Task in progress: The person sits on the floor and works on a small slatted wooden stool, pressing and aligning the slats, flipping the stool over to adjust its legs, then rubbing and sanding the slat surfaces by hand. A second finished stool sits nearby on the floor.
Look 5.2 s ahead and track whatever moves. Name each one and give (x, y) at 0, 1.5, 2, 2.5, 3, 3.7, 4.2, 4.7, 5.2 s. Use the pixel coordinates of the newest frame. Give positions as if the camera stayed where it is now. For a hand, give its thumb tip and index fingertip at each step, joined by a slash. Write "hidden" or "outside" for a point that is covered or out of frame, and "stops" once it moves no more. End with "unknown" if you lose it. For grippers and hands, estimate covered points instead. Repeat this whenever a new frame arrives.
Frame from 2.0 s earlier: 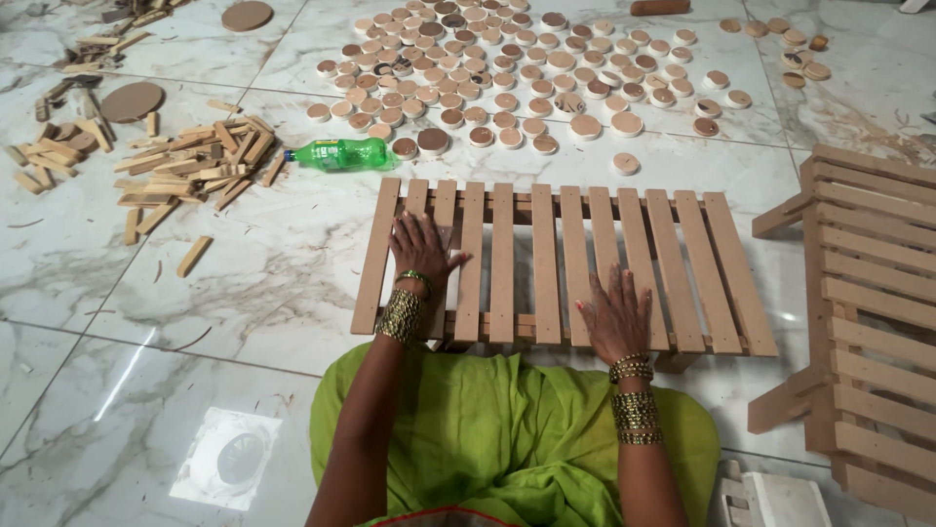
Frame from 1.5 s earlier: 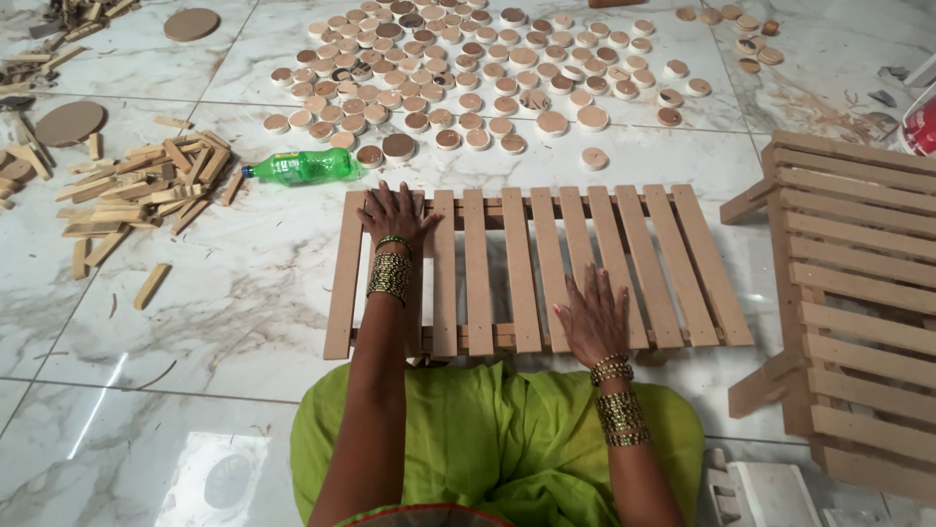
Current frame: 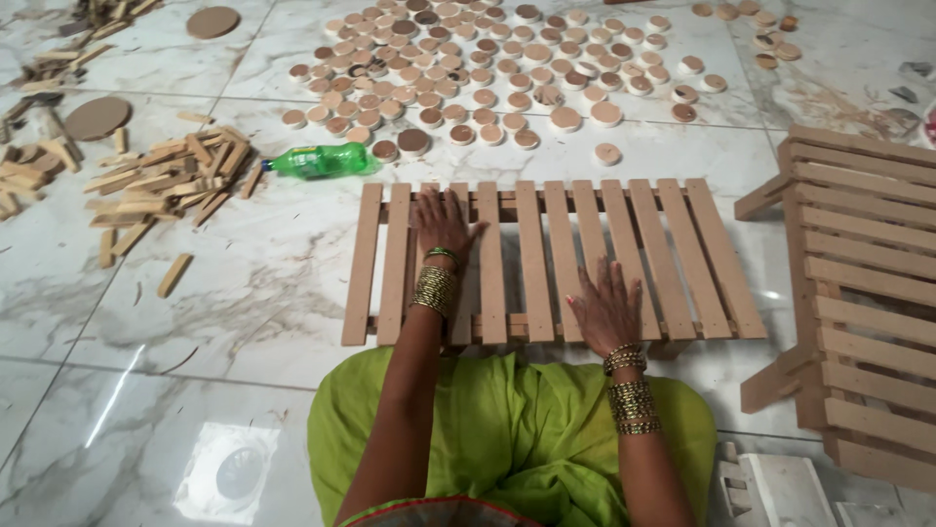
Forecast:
left hand: (494, 214)/(446, 177) (428, 225)/(376, 196) (428, 194)/(387, 162) (430, 251)/(404, 216) (436, 288)/(410, 247) (474, 350)/(458, 304) (529, 302)/(516, 253) (510, 277)/(516, 248) (570, 342)/(577, 296)
right hand: (566, 295)/(582, 259) (569, 294)/(584, 260) (570, 294)/(587, 263) (569, 290)/(585, 259) (569, 290)/(585, 258) (568, 288)/(585, 258) (568, 292)/(586, 262) (566, 294)/(585, 265) (584, 283)/(621, 247)

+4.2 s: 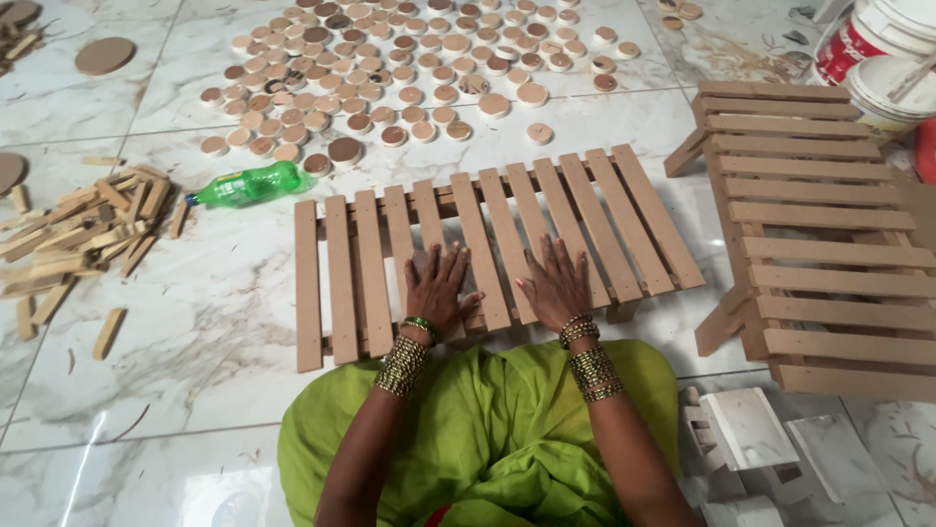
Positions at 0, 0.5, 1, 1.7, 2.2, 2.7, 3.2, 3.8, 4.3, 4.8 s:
small brown sandpaper piece: (443, 261) (449, 262) hidden hidden hidden hidden (487, 295) (482, 298) (452, 312) (546, 298)
left hand: (482, 297)/(462, 250) (459, 275)/(460, 246) (528, 327)/(526, 283) (534, 219)/(523, 179) (535, 225)/(510, 181) (534, 320)/(523, 266) (501, 317)/(489, 243) (450, 313)/(457, 273) (431, 332)/(423, 279) (423, 334)/(419, 285)
right hand: (518, 280)/(530, 248) (516, 282)/(529, 251) (530, 269)/(559, 228) (523, 274)/(556, 234) (525, 268)/(557, 230) (520, 264)/(541, 223) (509, 338)/(501, 291) (496, 323)/(493, 282) (465, 331)/(462, 297) (545, 306)/(547, 291)

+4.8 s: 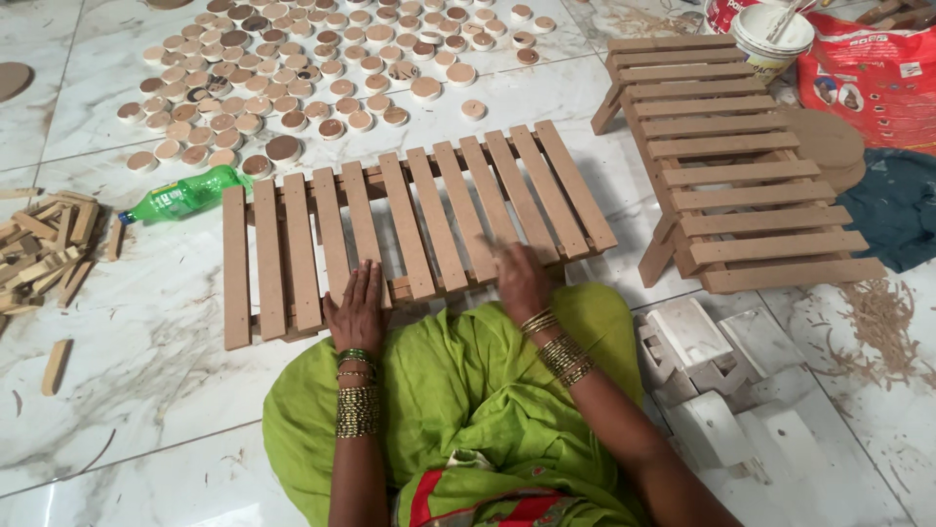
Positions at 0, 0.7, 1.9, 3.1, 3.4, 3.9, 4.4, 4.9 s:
small brown sandpaper piece: (497, 252) (506, 240) (530, 228) (575, 234) (555, 221) (590, 255) (580, 209) (611, 238)
left hand: (388, 305)/(376, 257) (398, 303)/(380, 261) (453, 300)/(418, 246) (483, 267)/(467, 231) stops
right hand: (498, 259)/(497, 245) (502, 244)/(502, 224) (529, 245)/(537, 215) (570, 246)/(583, 218) (551, 230)/(556, 204) (585, 268)/(594, 244) (586, 220)/(588, 197) (609, 250)/(621, 235)

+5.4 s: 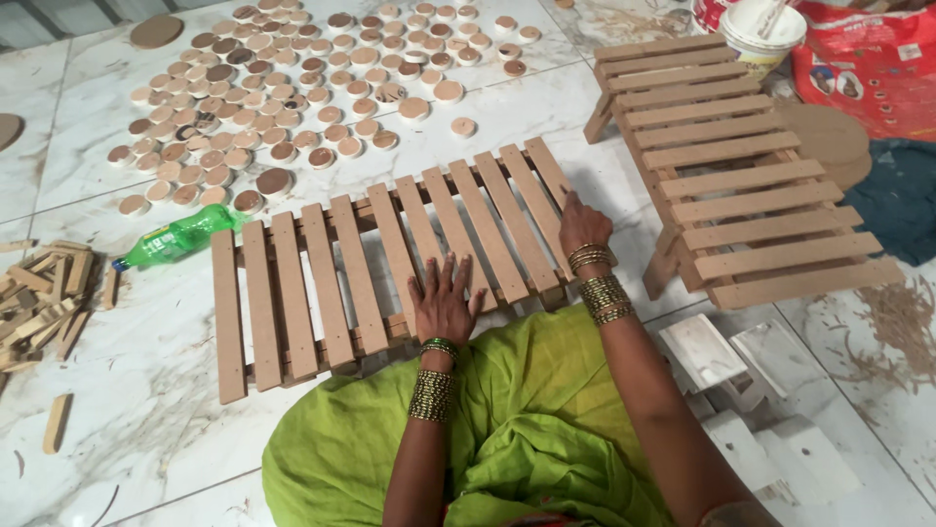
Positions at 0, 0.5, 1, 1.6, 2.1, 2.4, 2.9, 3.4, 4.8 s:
small brown sandpaper piece: (566, 198) (480, 241) (556, 227) (374, 313) (433, 310) (519, 266) (631, 246) hidden hidden
left hand: (481, 290)/(464, 254) (474, 281)/(431, 249) (421, 308)/(389, 275) (217, 359)/(156, 391) (217, 358)/(221, 351) (199, 373)/(217, 361) (208, 365)/(230, 348) (225, 346)/(261, 342) (372, 317)/(338, 332)
right hand: (569, 203)/(570, 193) (475, 251)/(478, 227) (548, 229)/(558, 216) (385, 311)/(354, 311) (460, 310)/(425, 286) (538, 272)/(517, 246) (635, 245)/(635, 230) (584, 261)/(592, 246) (521, 253)/(567, 224)

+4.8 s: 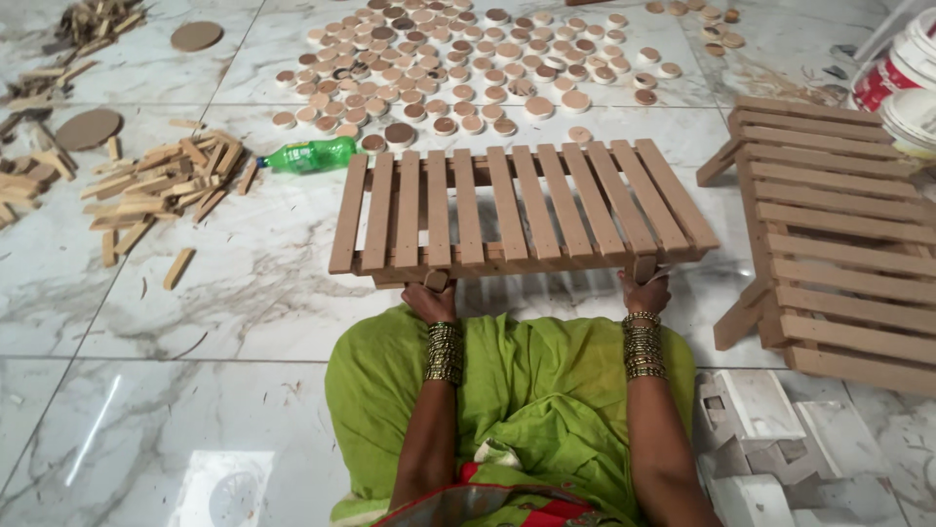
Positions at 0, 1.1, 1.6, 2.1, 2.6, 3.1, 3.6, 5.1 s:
slatted wooden stool: (518, 212) (529, 156) (530, 158) (526, 177) (527, 215) (520, 205) (517, 199) (517, 195)
small brown sandpaper piece: hidden (649, 160) (646, 151) (651, 167) (664, 200) (657, 164) (630, 141) (542, 241)
left hand: (457, 267)/(425, 269) (446, 183)/(404, 155) (444, 169)/(408, 133) (444, 187)/(407, 154) (425, 222)/(404, 192) (430, 179)/(412, 175) (442, 143)/(417, 147) (439, 142)/(429, 141)
right hand: (611, 256)/(664, 242) (632, 181)/(663, 152) (629, 177)/(667, 137) (634, 192)/(675, 150) (646, 227)/(683, 181) (649, 191)/(684, 143) (635, 148)/(636, 109) (536, 248)/(529, 247)

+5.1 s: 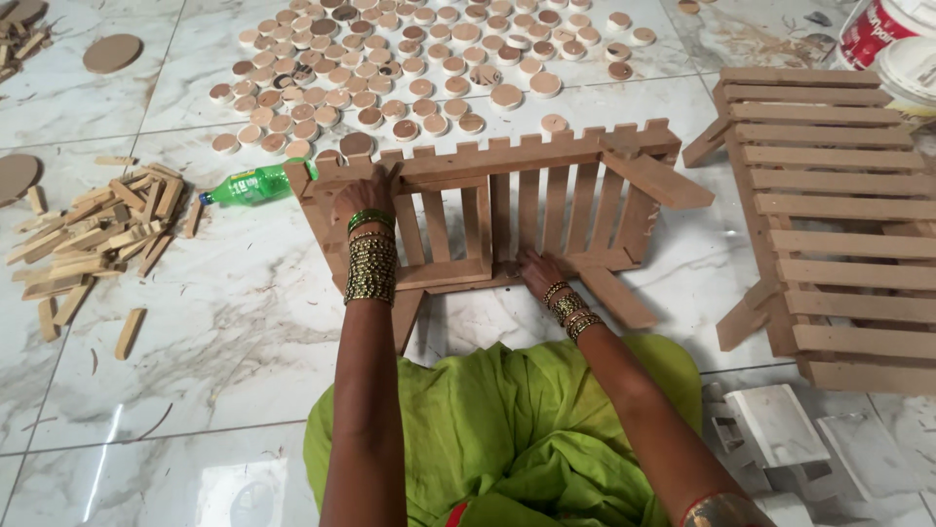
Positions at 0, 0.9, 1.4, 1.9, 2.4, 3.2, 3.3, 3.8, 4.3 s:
small brown sandpaper piece: (524, 259) (558, 223) (574, 246) (604, 208) (634, 235) (639, 226) (632, 227) hidden hidden
left hand: (395, 170)/(383, 168) (383, 193)/(380, 168) (387, 193)/(380, 172) (382, 198)/(384, 170) (398, 185)/(382, 175) (398, 187)/(382, 173) (388, 199)/(393, 162) (401, 179)/(382, 174) (403, 169)/(383, 178)
right hand: (518, 268)/(511, 267) (560, 226)/(541, 194) (580, 231)/(572, 215) (599, 210)/(595, 177) (627, 236)/(628, 240) (635, 235)/(636, 229) (629, 237)/(630, 229) (510, 280)/(507, 265) (576, 265)/(579, 261)

